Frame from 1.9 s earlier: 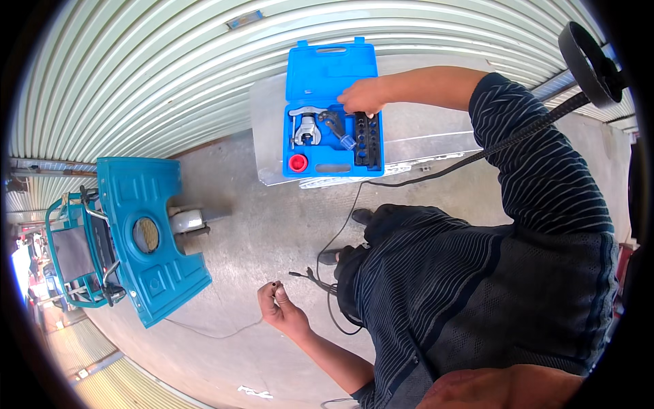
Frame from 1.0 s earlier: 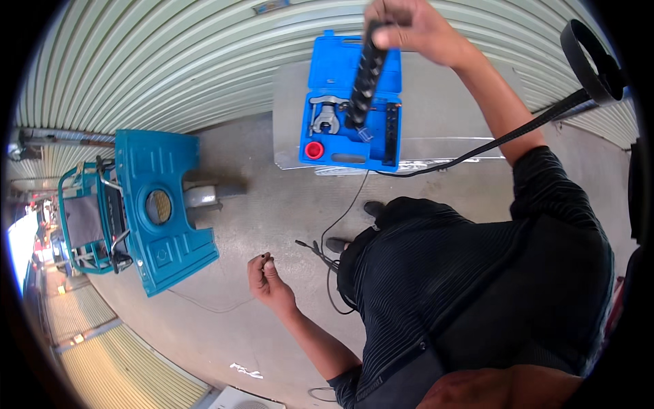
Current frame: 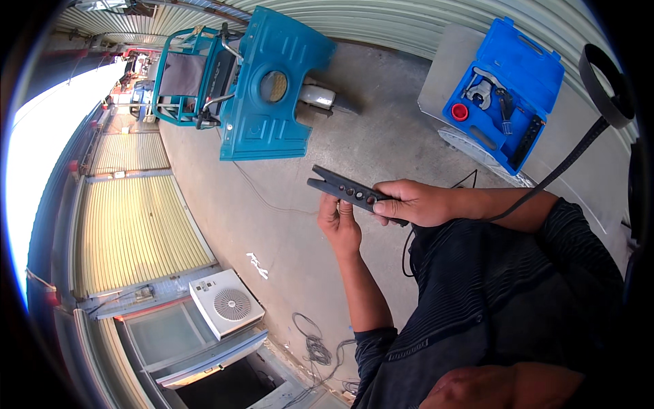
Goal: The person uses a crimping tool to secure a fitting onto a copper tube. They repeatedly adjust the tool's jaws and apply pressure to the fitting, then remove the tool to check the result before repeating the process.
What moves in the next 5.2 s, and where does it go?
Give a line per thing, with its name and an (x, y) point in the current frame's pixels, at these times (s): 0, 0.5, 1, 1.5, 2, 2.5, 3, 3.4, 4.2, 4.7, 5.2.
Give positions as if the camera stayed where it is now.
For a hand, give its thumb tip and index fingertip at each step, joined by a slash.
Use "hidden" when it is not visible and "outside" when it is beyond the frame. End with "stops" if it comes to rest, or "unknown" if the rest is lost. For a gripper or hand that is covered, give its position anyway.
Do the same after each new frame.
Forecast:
black flaring clamp bar with larger holes: (358, 194) (349, 222) (347, 231) (345, 235) (339, 238) (337, 244) (339, 238) (336, 244) (316, 245) (318, 249) (397, 131)
long copper tube with brass nut: (270, 204) (271, 209) (269, 208) (275, 197) (278, 197) (280, 195) (277, 198) (279, 202) (261, 209) (260, 210) (291, 204)
left hand: (346, 195)/(346, 190) (344, 220)/(341, 212) (343, 232)/(341, 220) (339, 239)/(337, 226) (331, 243)/(329, 232) (333, 248)/(330, 236) (341, 245)/(338, 233) (341, 248)/(339, 237) (323, 249)/(321, 236) (325, 250)/(324, 240) (346, 226)/(348, 219)
right hand: (375, 207)/(378, 216) (361, 235)/(366, 240) (360, 253)/(358, 251) (352, 258)/(352, 261) (354, 266)/(360, 268) (359, 278)/(356, 270) (354, 265)/(360, 265) (355, 267)/(360, 263) (339, 269)/(343, 265) (337, 274)/(341, 273) (390, 168)/(396, 160)

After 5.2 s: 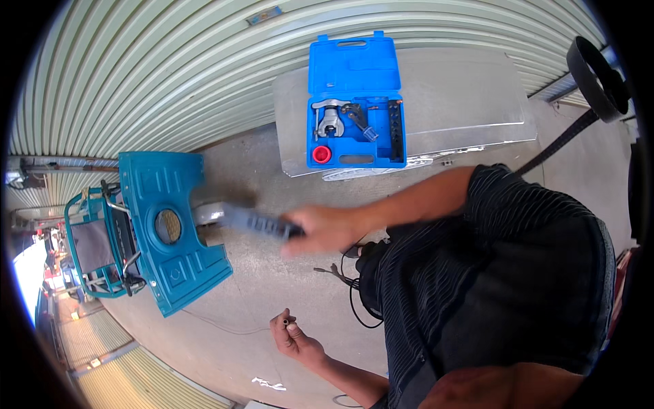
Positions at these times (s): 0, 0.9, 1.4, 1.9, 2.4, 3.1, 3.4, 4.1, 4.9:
black flaring clamp bar with larger holes: (266, 224) (370, 80) stops
black flaring clamp bar with smaller holes: (395, 131) (395, 131) (397, 136) (385, 123) (270, 271) (255, 304) (266, 338) (285, 334) (278, 325)
long copper tube with brass nut: (233, 332) (239, 320) (241, 326) (238, 334) (230, 344) (225, 364) (218, 359) (223, 352) (221, 347)
left hand: (290, 322)/(289, 314) (315, 291)/(317, 287) (316, 294)/(317, 289) (312, 288)/(314, 283) (297, 272)/(294, 268) (280, 311)/(279, 307) (269, 339)/(266, 327) (288, 338)/(284, 326) (282, 327)/(284, 321)
right hand: (285, 257)/(288, 243) (406, 110)/(396, 107) (404, 118)/(394, 113) (414, 114)/(415, 106) (306, 276)/(299, 275) (290, 314)/(288, 311) (312, 343)/(306, 339) (328, 341)/(328, 333) (313, 344)/(306, 339)

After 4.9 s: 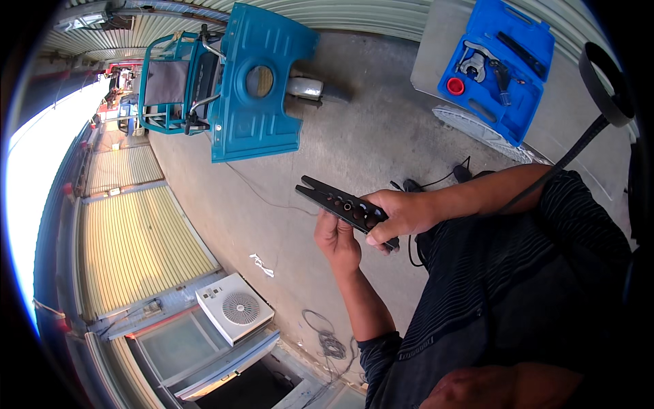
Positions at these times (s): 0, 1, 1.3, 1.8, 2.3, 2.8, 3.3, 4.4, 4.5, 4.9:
black flaring clamp bar with smaller holes: (347, 208) (348, 109) (362, 100) (313, 139) (203, 275) (157, 278) (253, 291) (408, 137) (413, 131) (440, 113)
long copper tube with brass nut: (272, 203) (282, 233) (283, 231) (272, 242) (199, 229) (253, 272) (186, 234) (308, 235) (314, 230) (340, 196)
left hand: (347, 212)/(351, 207) (339, 109)/(344, 107) (353, 102)/(360, 101) (315, 133)/(319, 131) (204, 273)/(212, 267) (165, 276)/(168, 265) (238, 279)/(246, 266) (402, 131)/(400, 124) (410, 127)/(407, 121) (435, 142)/(427, 134)
right hand: (370, 243)/(363, 235) (352, 129)/(368, 133) (373, 123)/(383, 125) (327, 155)/(334, 156) (205, 309)/(219, 312) (170, 318)/(178, 322) (245, 288)/(265, 330) (422, 149)/(436, 155) (430, 143)/(443, 150) (453, 131)/(462, 144)

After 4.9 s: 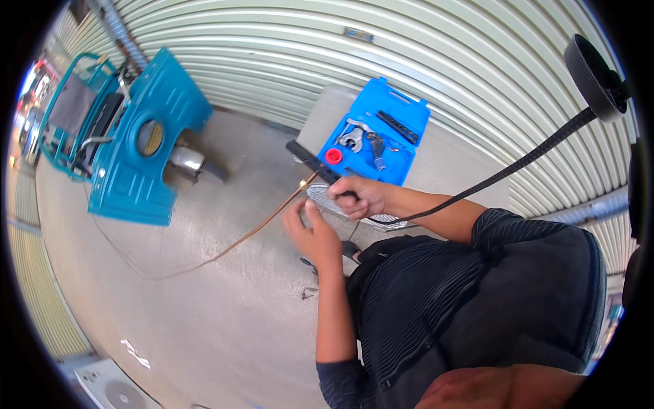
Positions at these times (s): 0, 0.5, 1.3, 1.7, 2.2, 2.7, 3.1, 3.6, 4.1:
black flaring clamp bar with larger holes: (398, 127) (398, 127) (395, 127) (377, 120) (315, 159) (354, 157) (398, 122) (395, 126) (403, 127)
black flaring clamp bar with smaller holes: (321, 170) (340, 172) (343, 173) (346, 173) (348, 178) (347, 181) (318, 207) (306, 218) (307, 232)
long copper tube with brass nut: (220, 255) (257, 227) (247, 238) (245, 246) (249, 246) (248, 251) (236, 246) (244, 222) (246, 240)
left hand: (315, 198)/(306, 193) (338, 186)/(354, 179) (358, 186)/(355, 175) (362, 184)/(361, 176) (361, 184)/(361, 177) (365, 194)/(362, 186) (336, 232)/(335, 212) (325, 248)/(311, 219) (300, 246)/(317, 234)
right hand: (333, 186)/(341, 198) (344, 185)/(359, 205) (398, 135)/(400, 124) (381, 121)/(390, 129) (351, 166)/(353, 150) (367, 152)/(367, 141) (399, 131)/(408, 129) (403, 136)/(403, 125) (379, 146)/(385, 135)

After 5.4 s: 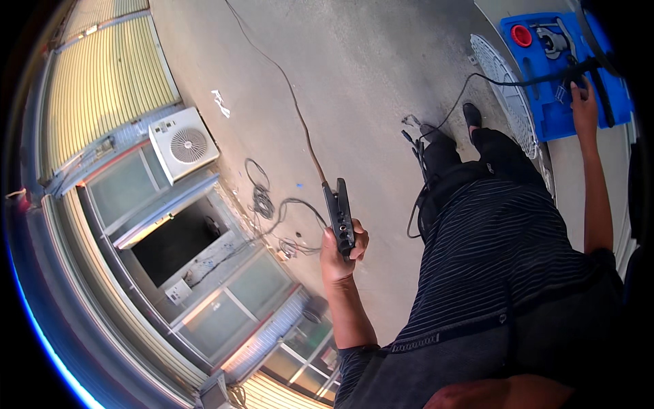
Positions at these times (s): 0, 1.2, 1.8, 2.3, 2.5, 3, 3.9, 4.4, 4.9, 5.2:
black flaring clamp bar with smaller holes: (340, 218) (414, 120) (438, 84) (436, 84) (427, 84) (404, 74) (375, 115) (385, 106) (395, 91) (395, 91)
long copper tube with brass nut: (299, 110) (308, 75) (318, 62) (311, 65) (303, 63) (303, 74) (260, 90) (262, 106) stops
silver flaring yoke with T-handle: (554, 42) (554, 42) (551, 41) (562, 39) (571, 36) (482, 47) (409, 146) (420, 144) (431, 130) (432, 129)
left hand: (318, 230)/(360, 229) (395, 127)/(423, 137) (432, 97)/(455, 116) (434, 92)/(453, 112) (430, 94)/(443, 112) (432, 93)/(429, 88) (389, 137)/(400, 120) (403, 122)/(414, 121) (419, 107)/(424, 111) (421, 103)/(425, 110)
right hand: (572, 83)/(580, 78) (568, 56)/(566, 41) (558, 63)/(546, 22) (565, 63)/(556, 22) (568, 55)/(565, 12) (457, 54)/(475, 20) (439, 77)/(425, 42) (483, 113)/(479, 129) (506, 84)/(505, 124) (505, 98)/(508, 123)

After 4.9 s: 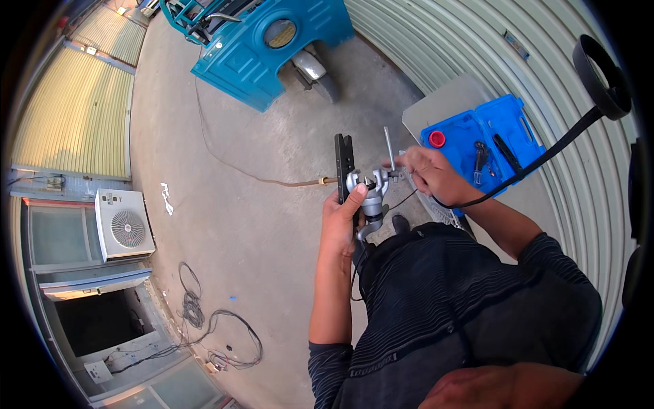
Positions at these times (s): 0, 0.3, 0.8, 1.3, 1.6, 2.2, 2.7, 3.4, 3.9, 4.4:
black flaring clamp bar with smaller holes: (344, 176) (345, 174) (344, 174) (346, 170) (341, 172) (318, 160) (320, 160) (324, 159) (326, 157) (329, 154)
long copper tube with brass nut: (250, 176) (250, 176) (247, 179) (245, 178) (244, 177) (234, 175) (234, 179) (241, 183) stops
silver flaring yoke with T-handle: (370, 195) (370, 193) (372, 192) (375, 188) (376, 184) (354, 166) (361, 169) (360, 162) (366, 164) (368, 161)
left hand: (361, 183)/(363, 191) (363, 179)/(364, 188) (363, 179)/(366, 188) (363, 176)/(367, 187) (361, 181)/(359, 188) (334, 170)/(333, 170) (335, 166)/(336, 167) (338, 162)/(340, 163) (341, 159)/(343, 160) (344, 158)/(346, 159)
right hand: (413, 151)/(418, 180) (414, 160)/(420, 182) (428, 156)/(417, 186) (384, 209)/(382, 208) (389, 208)/(398, 184) (386, 231)/(388, 218) (442, 189)/(415, 197) (437, 213)/(417, 213) (450, 179)/(435, 202) (454, 186)/(433, 205)

